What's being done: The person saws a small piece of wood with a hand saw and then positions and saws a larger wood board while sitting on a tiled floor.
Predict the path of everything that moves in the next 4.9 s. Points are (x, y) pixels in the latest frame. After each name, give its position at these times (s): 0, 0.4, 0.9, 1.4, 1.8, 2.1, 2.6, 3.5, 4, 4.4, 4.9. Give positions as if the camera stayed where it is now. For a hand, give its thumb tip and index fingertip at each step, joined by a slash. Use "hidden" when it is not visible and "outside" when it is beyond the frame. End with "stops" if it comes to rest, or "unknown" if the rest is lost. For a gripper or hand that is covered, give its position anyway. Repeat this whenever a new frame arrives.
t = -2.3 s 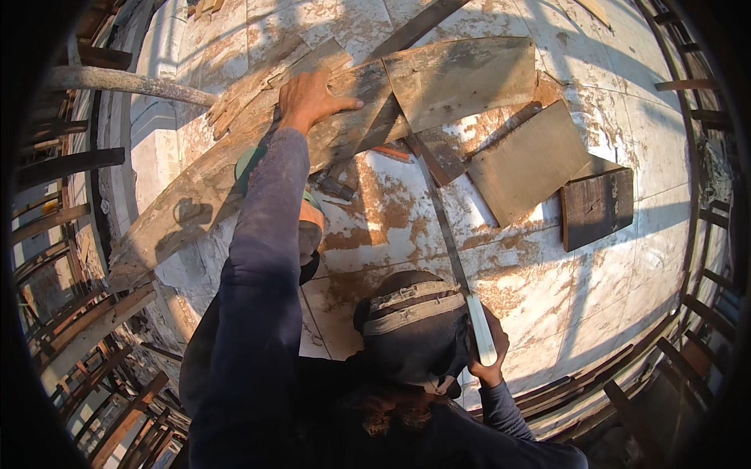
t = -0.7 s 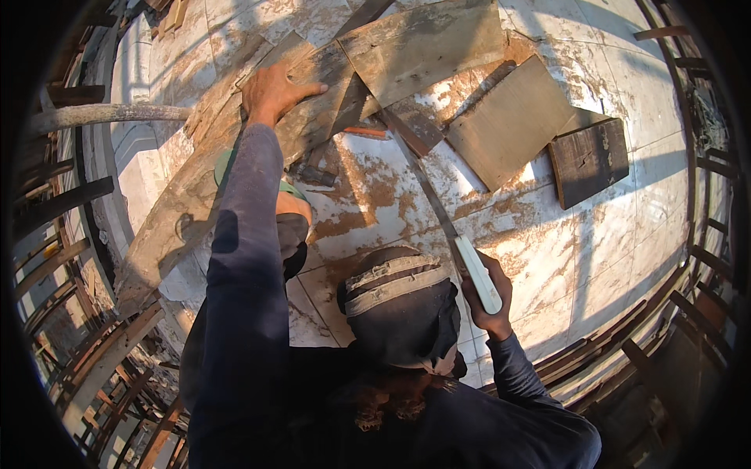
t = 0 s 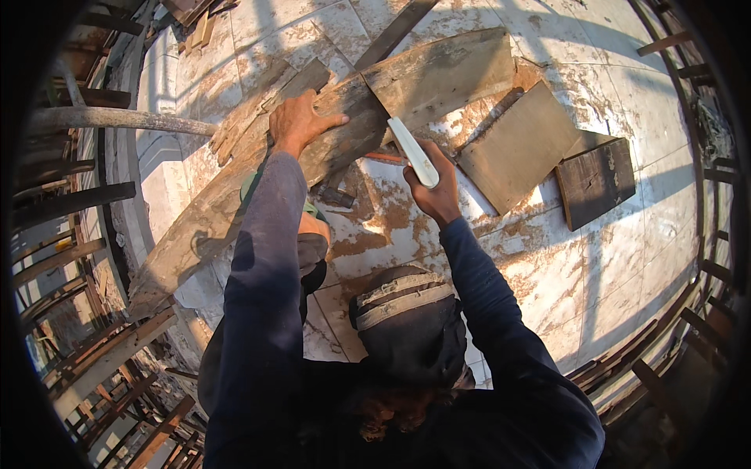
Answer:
hand saw with blue blade and white handle: (388, 117) (414, 158) (422, 168) (416, 170) (447, 232) (391, 135) (389, 126) (439, 214) (445, 234) (419, 199) (416, 188)
left hand: (346, 117)/(313, 90) (347, 119)/(315, 95) (346, 116)/(310, 92) (344, 118)/(311, 98) (346, 119)/(310, 96) (340, 117)/(309, 96) (343, 120)/(311, 98) (338, 116)/(305, 96) stops
right hand: (414, 179)/(419, 153) (444, 229)/(447, 200) (445, 229)/(450, 201) (445, 232)/(448, 206) (479, 306)/(483, 280) (423, 201)/(425, 173) (414, 187)/(418, 161) (474, 293)/(479, 265) (473, 309)/(479, 280) (445, 261)/(451, 233) (442, 249)/(447, 220)

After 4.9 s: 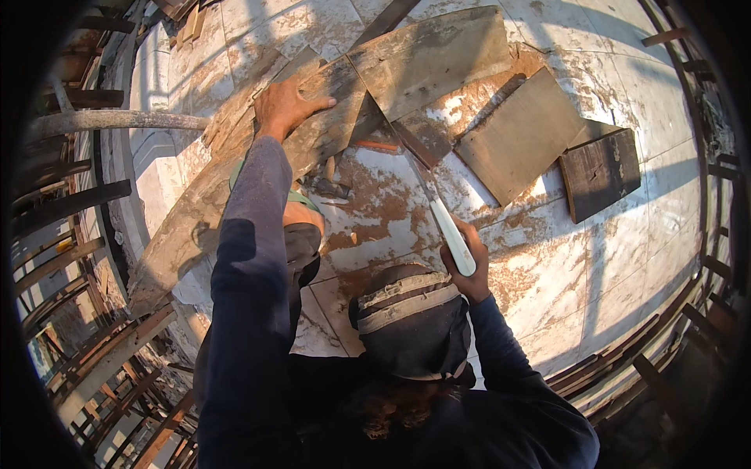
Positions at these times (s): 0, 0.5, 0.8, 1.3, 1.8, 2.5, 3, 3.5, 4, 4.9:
hand saw with blue blade and white handle: (421, 179) (410, 151) (438, 200) (449, 230) (449, 229) (428, 161) (448, 194) (446, 196) (447, 209) (453, 213)
right hand: (447, 245)/(453, 214) (435, 224)/(443, 194) (464, 271)/(471, 242) (479, 305)/(486, 276) (469, 295)/(478, 267) (454, 226)/(458, 199) (475, 268)/(481, 242) (476, 267)/(481, 237) (474, 282)/(480, 255) (491, 304)/(500, 278)

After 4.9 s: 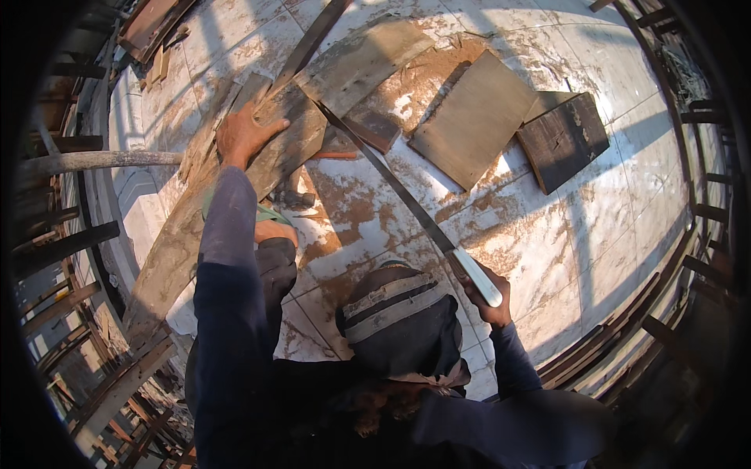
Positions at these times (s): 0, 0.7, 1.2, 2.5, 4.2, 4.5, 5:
hand saw with blue blade and white handle: (413, 205) (545, 236) (550, 240) stops
long weathered wooden plank: (202, 217) (214, 224) (223, 247) (239, 232) (241, 238) (276, 210) (289, 203)
short sawn-off wooden board: (361, 63) (361, 63) (361, 63) (308, 193) (306, 210) (394, 150) (404, 149)
left hand: (287, 124)/(251, 106) (274, 127)/(249, 114) (308, 161)/(293, 141) (245, 221)/(239, 216) (246, 221)/(220, 200) (293, 193)/(275, 169) (349, 173)/(327, 145)
right hand: (469, 286)/(472, 259) (496, 306)/(518, 286) (448, 171)/(449, 164) (313, 235)/(317, 240) (371, 196)/(380, 187) (461, 140)/(472, 134) (465, 179)/(495, 161)

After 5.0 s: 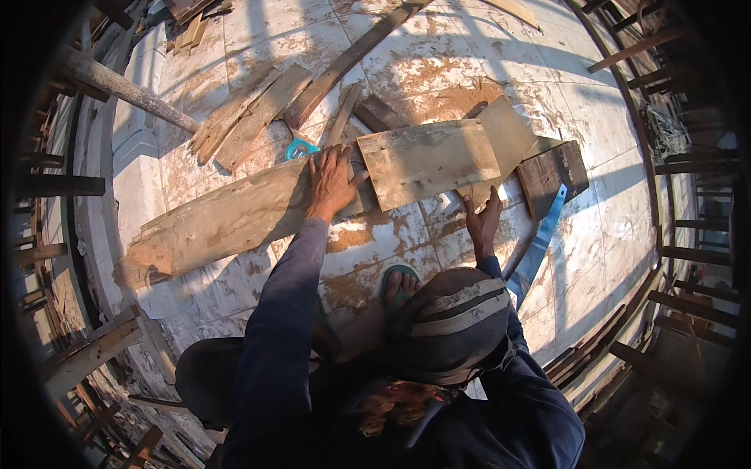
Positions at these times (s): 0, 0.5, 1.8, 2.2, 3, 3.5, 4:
short sawn-off wooden board: (427, 162) (422, 159) (430, 135) (416, 168) (405, 166) (419, 163) (419, 158)
left hand: (368, 177)/(351, 149) (362, 175)/(353, 147) (342, 151)/(333, 144) (345, 149)/(322, 132) (372, 209)/(394, 186) (376, 213)/(378, 182) (367, 212)/(349, 188)
right hand: (468, 198)/(494, 186) (441, 251)/(456, 237) (511, 117)/(506, 110) (492, 145)/(502, 136) (441, 121)/(446, 120) (491, 169)/(499, 167) (472, 170)/(479, 167)

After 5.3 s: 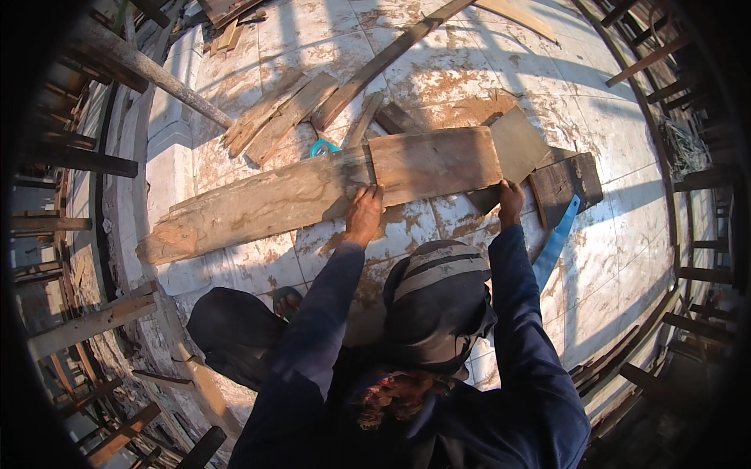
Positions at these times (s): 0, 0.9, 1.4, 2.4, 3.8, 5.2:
hand saw with blue blade and white handle: (549, 258) (549, 258) (549, 258) (507, 252) (394, 281) (385, 185)
left hand: (378, 203)/(383, 184) (382, 200)/(388, 184) (376, 205)/(380, 183) (345, 220)/(338, 167) (347, 217)/(352, 159) (345, 211)/(335, 147)
right hand: (504, 180)/(503, 178) (384, 333)/(389, 322) (477, 313)/(492, 309) (486, 322)/(505, 308) (399, 334)/(413, 315) (401, 241)/(415, 216)

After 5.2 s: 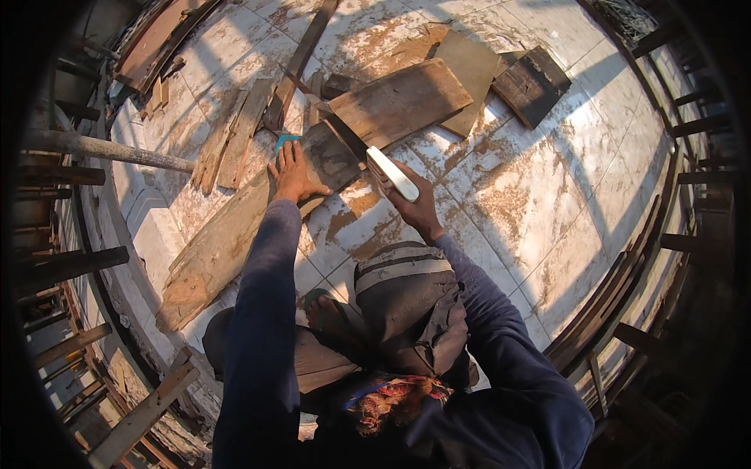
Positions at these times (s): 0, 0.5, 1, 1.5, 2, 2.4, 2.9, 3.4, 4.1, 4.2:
hand saw with blue blade and white handle: (354, 143) (526, 197) (530, 182) stops
short sawn-off wooden board: (401, 106) (401, 106) (395, 104) (390, 109) (393, 110) (410, 134) (507, 74) (514, 70) stops
turquoise tape measure: (287, 142) (287, 142) (287, 142) (287, 142) (287, 142) (287, 142) (287, 142) (287, 142) (292, 131) (267, 122)
left hand: (331, 195)/(295, 140) (352, 186)/(330, 131) (357, 167)/(339, 141) (355, 179)/(345, 161) (358, 181)/(347, 164) (355, 165)/(341, 166) (317, 172)/(302, 161) (282, 160)/(269, 153) (303, 142)/(282, 123) (281, 127)/(256, 118)
right hand: (395, 194)/(398, 165) (510, 264)/(525, 241) (481, 175)/(489, 161) (446, 104)/(460, 91) (448, 107)/(463, 94) (481, 141)/(472, 144) (551, 123)/(539, 116) (411, 206)/(412, 194) (429, 284)/(426, 269) (424, 286)/(421, 270)

